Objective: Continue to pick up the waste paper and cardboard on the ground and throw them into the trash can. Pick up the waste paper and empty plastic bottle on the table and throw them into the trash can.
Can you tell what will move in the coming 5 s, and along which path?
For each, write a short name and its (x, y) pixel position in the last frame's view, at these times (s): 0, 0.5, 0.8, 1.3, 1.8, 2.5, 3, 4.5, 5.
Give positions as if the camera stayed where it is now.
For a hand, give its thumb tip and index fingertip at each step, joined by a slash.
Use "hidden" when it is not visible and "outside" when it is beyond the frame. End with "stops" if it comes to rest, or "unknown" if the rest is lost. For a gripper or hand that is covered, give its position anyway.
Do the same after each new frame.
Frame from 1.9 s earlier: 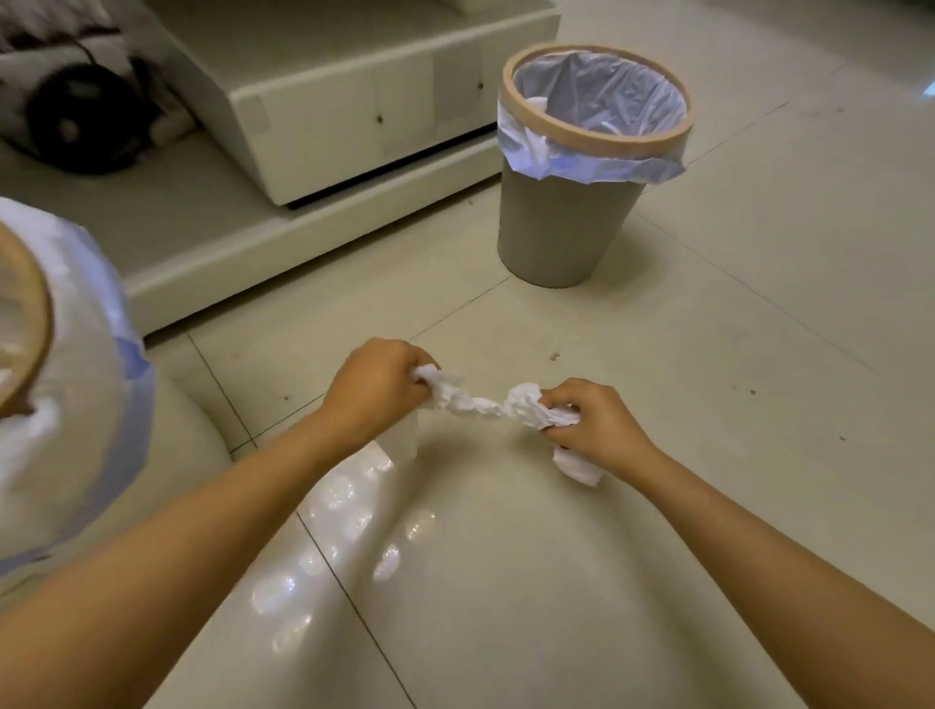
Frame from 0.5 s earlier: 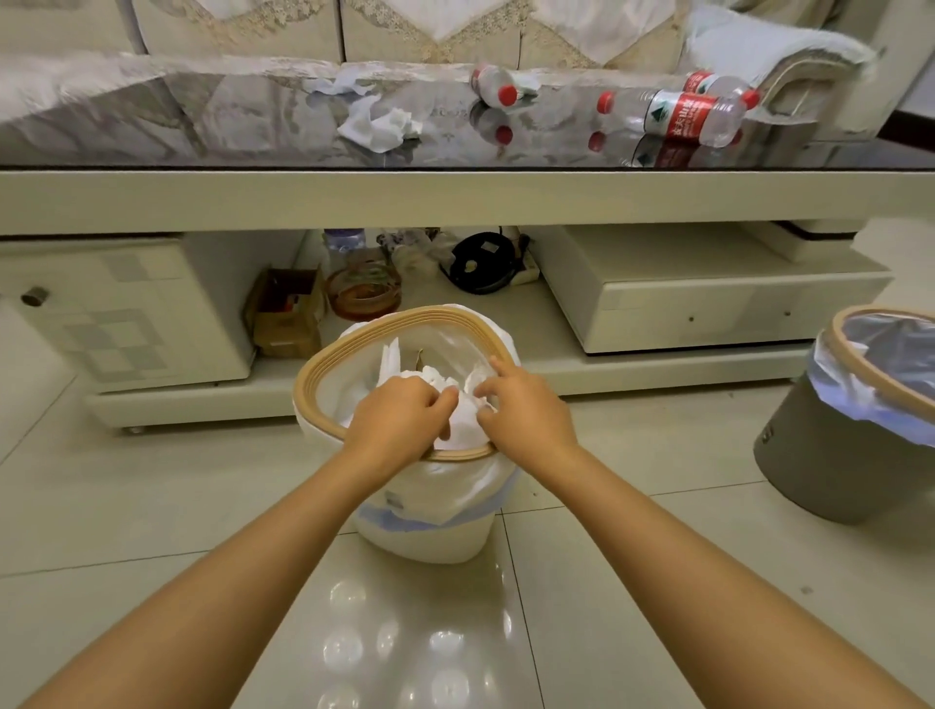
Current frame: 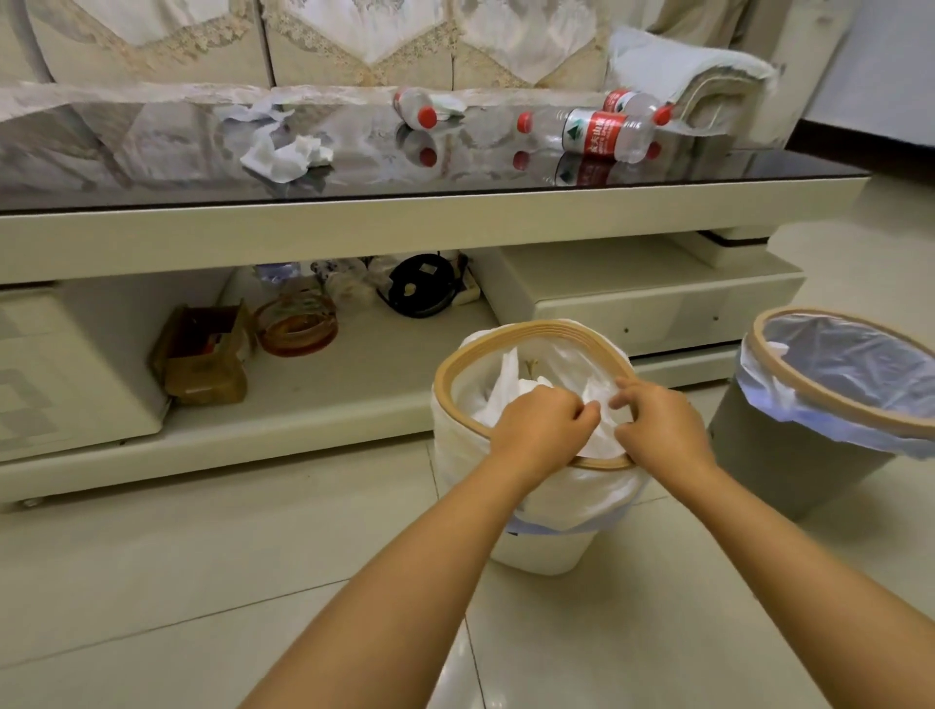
white trash can with tan rim: (538, 439) (614, 425) (617, 406) (613, 379) stops
crumpled white tissue: (285, 155) (285, 155) (285, 155) (285, 155) (285, 155) (315, 174) (242, 120) (435, 138) hidden
folded white tissue: (256, 113) (256, 113) (256, 113) (256, 113) (256, 113) (256, 113) (256, 113) (469, 139) (663, 289)
left hand: (594, 399)/(573, 438) (694, 383)/(668, 410) (641, 352)/(639, 360) (460, 153)/(464, 165) (314, 115)/(302, 93) (313, 148)/(311, 155) (234, 88)/(227, 101) (441, 128)/(445, 132) unknown
right hand: (625, 428)/(607, 404) (712, 420)/(692, 399) (685, 397)/(675, 376) (513, 159)/(519, 160) (392, 89)/(405, 84) (420, 99)/(422, 96) (290, 81)/(286, 65) (472, 146)/(467, 145) (661, 297)/(660, 297)

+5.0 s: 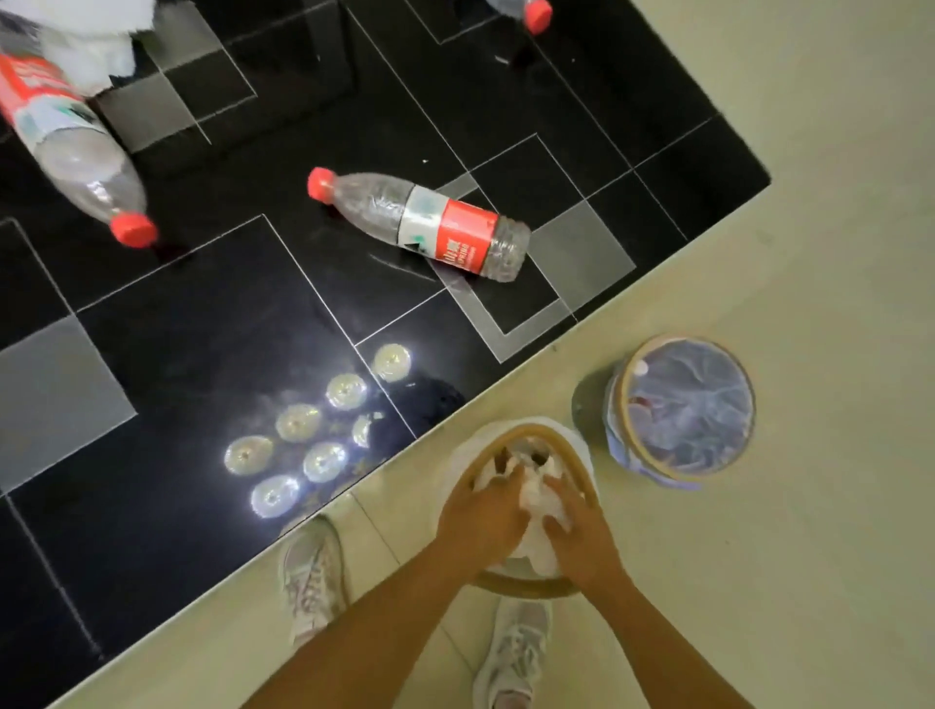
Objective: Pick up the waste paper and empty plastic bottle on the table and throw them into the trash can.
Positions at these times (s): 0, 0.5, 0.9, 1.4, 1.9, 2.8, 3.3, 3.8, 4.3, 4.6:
red-label plastic bottle: (427, 225) (427, 225) (427, 225) (431, 232) (455, 133) (744, 216) (719, 366) (658, 413) stops
red-label plastic bottle: (523, 10) (523, 10) (523, 10) (523, 10) outside (840, 75) (857, 335) hidden hidden hidden
right hand: (545, 517)/(543, 476) (560, 448)/(555, 438) (518, 272)/(527, 228) (517, 43)/outside (495, 44)/(504, 9) (837, 135)/(854, 113) (871, 334)/(859, 327) (787, 367)/(777, 356) (740, 222)/(738, 202) (449, 117)/(444, 85)

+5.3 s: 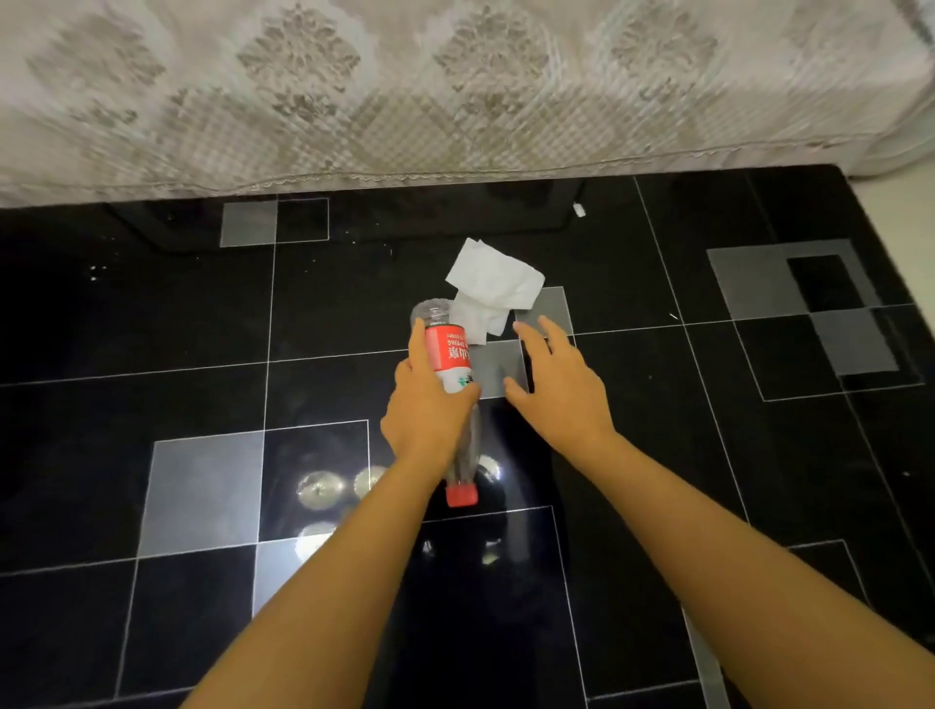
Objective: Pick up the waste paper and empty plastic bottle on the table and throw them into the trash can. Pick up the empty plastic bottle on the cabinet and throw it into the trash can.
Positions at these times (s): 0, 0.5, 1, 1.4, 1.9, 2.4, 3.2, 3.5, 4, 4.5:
layered white tissue: (491, 285) (487, 282) (546, 347) (666, 610) outside hidden hidden hidden hidden hidden
red-label plastic bottle: (450, 395) (439, 382) (477, 427) (580, 622) outside outside outside outside outside outside
left hand: (478, 382)/(416, 319) (463, 366)/(432, 300) (502, 415)/(477, 341) (610, 597)/(577, 509) outside outside outside outside unknown
right hand: (508, 376)/(520, 319) (463, 325)/(474, 277) (564, 364)/(558, 356) (690, 651)/(676, 632) outside outside outside outside unknown

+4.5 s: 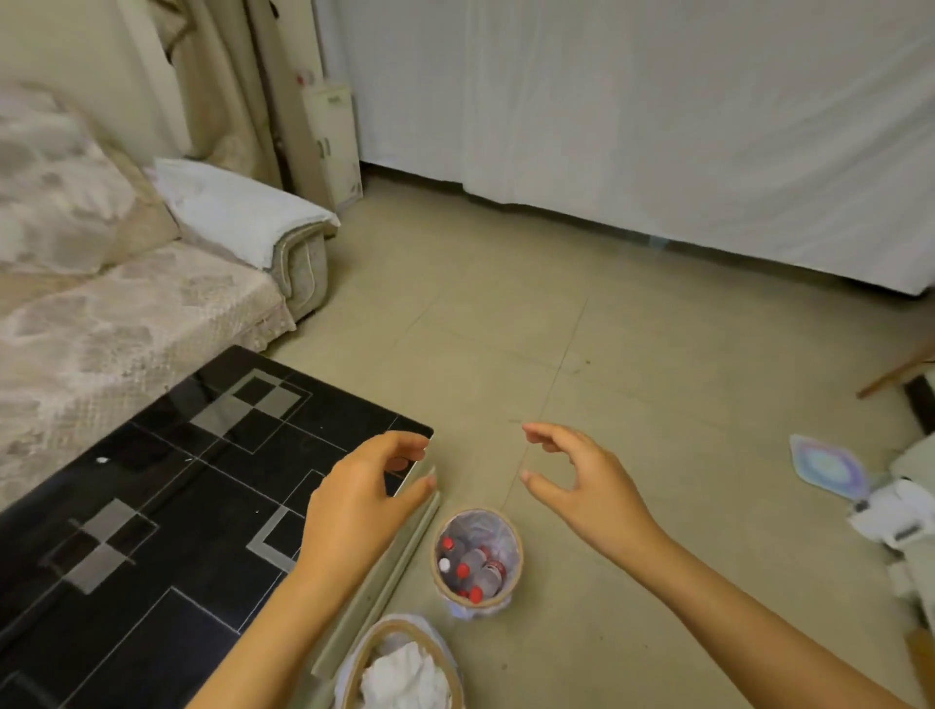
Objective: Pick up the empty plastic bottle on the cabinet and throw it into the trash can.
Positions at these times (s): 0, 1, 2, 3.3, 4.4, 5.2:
left hand: (436, 477)/(433, 438) (726, 336)/(694, 298) (676, 189)/(662, 183) (592, 122)/(577, 117) (483, 91)/(471, 89) (417, 73)/(409, 73)
right hand: (523, 474)/(520, 430) (827, 334)/(830, 287) (720, 203)/(717, 183) (626, 121)/(625, 105) (503, 85)/(498, 78) (433, 66)/(430, 60)

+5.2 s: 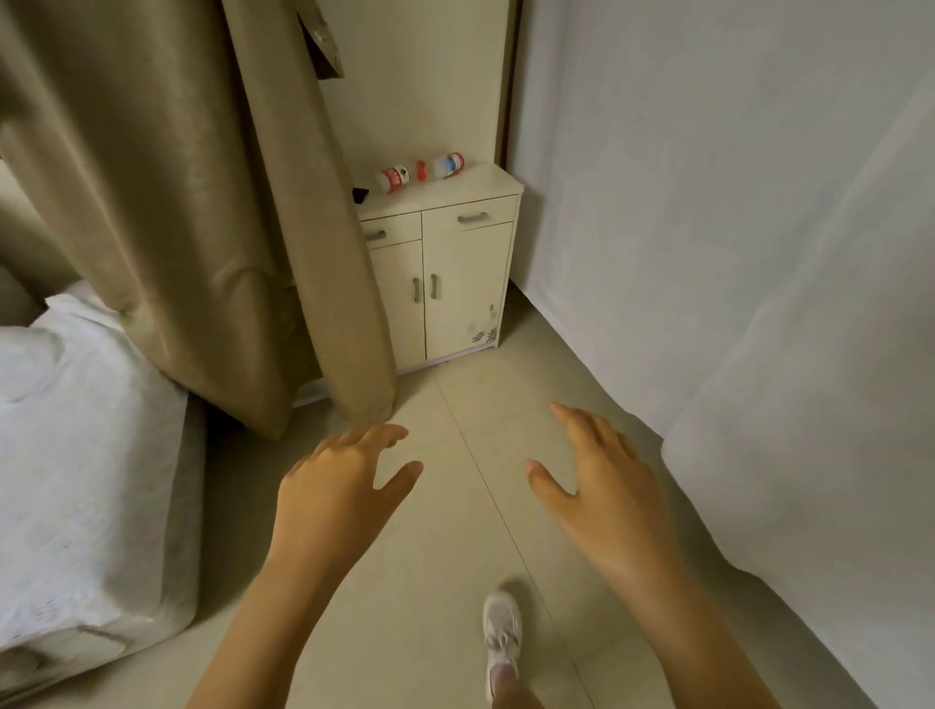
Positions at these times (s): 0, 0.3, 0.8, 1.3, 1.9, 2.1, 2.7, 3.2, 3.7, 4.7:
red-and-white-label plastic bottle: (396, 177) (396, 177) (396, 177) (396, 177) (396, 177) (396, 177) (404, 177) (402, 168) (394, 148) (454, 253)
blue-label plastic bottle: (444, 167) (444, 167) (444, 167) (444, 167) (444, 167) (444, 167) (450, 168) (453, 162) (442, 144) (423, 207)
left hand: (425, 461)/(410, 425) (440, 325)/(426, 310) (416, 240)/(406, 236) (414, 163)/(408, 159) (418, 157)/(406, 153) (418, 165)/(407, 156) (413, 180)/(395, 161) (413, 170)/(391, 156) (407, 151)/(380, 128) (464, 240)/(436, 229)
right hand: (530, 456)/(553, 395) (505, 313)/(515, 278) (468, 218)/(472, 200) (447, 163)/(452, 151) (446, 144)/(447, 136) (449, 150)/(448, 142) (457, 175)/(440, 160) (452, 163)/(443, 151) (443, 145)/(431, 130) (438, 210)/(403, 196)

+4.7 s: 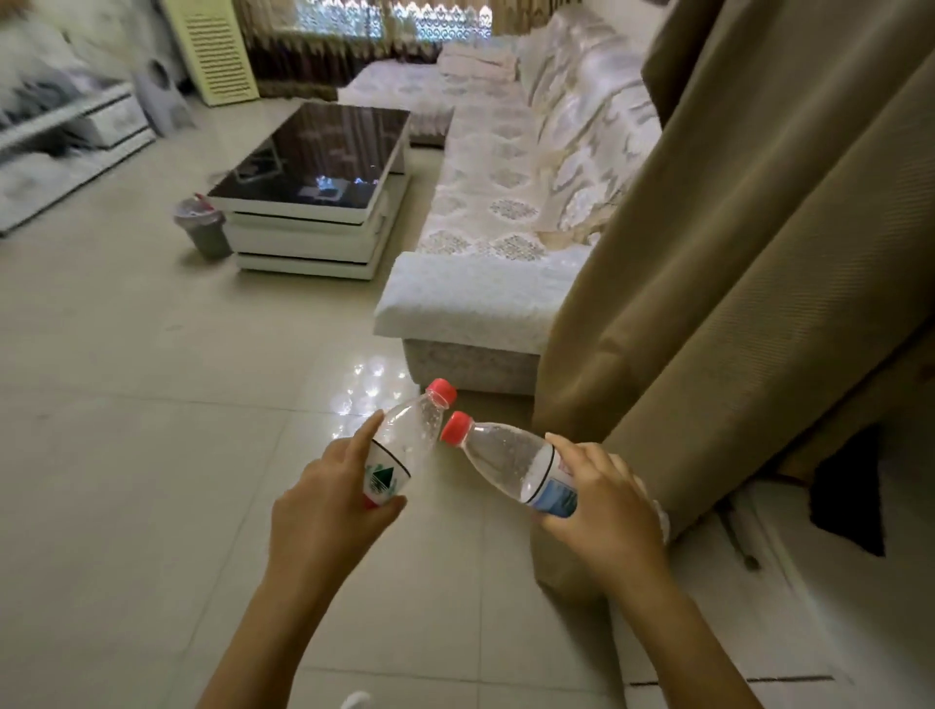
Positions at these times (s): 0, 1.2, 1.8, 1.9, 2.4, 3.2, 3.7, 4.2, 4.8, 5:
red-and-white-label plastic bottle: (383, 465) outside outside outside outside outside outside outside outside (31, 70)
blue-label plastic bottle: (552, 479) (66, 303) outside outside outside outside outside outside (34, 73) (60, 71)
left hand: (407, 497)/(376, 404) outside outside outside outside outside outside outside outside/(2, 59) (29, 69)/(38, 56)
right hand: (528, 499)/(547, 424) (67, 327)/(54, 280) outside outside outside outside outside outside (16, 73)/(40, 72) (47, 74)/(63, 67)

